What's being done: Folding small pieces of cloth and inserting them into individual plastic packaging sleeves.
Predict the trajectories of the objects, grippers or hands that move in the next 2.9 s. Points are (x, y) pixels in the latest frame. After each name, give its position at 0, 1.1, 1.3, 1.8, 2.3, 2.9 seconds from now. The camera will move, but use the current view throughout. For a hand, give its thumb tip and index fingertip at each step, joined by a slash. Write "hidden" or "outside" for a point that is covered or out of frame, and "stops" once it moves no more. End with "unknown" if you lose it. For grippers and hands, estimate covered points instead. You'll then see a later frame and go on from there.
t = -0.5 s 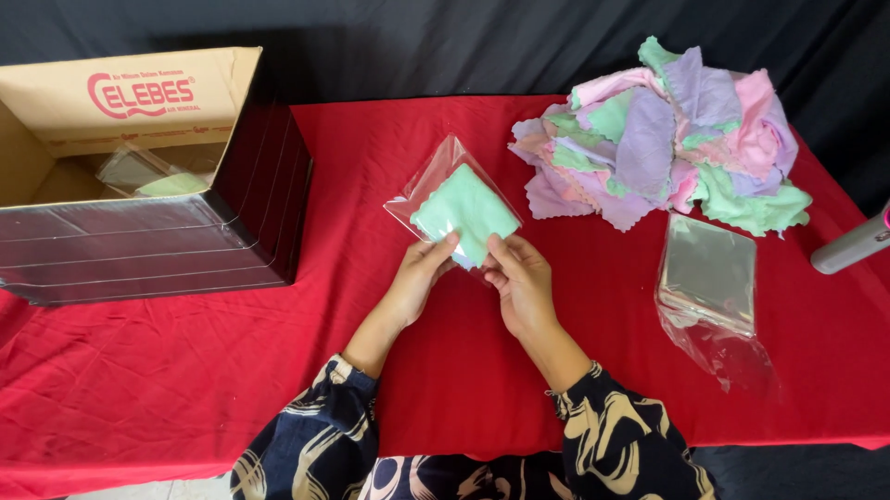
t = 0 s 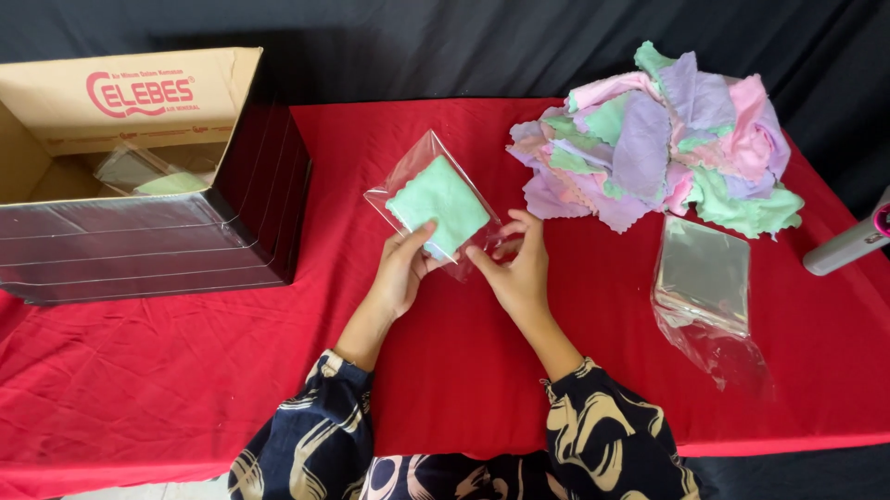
folded mint green cloth in clear plastic sleeve: (437, 207) (459, 247) (478, 264) (471, 250) (464, 261) (419, 206)
left hand: (433, 218)/(446, 225) (445, 325)/(450, 216) (468, 253)/(463, 239) (467, 239)/(458, 213) (447, 223)/(448, 211) (389, 198)/(384, 178)
right hand: (472, 251)/(514, 214) (490, 244)/(488, 240) (519, 226)/(515, 219) (500, 238)/(499, 229) (485, 237)/(481, 228) (534, 217)/(518, 196)

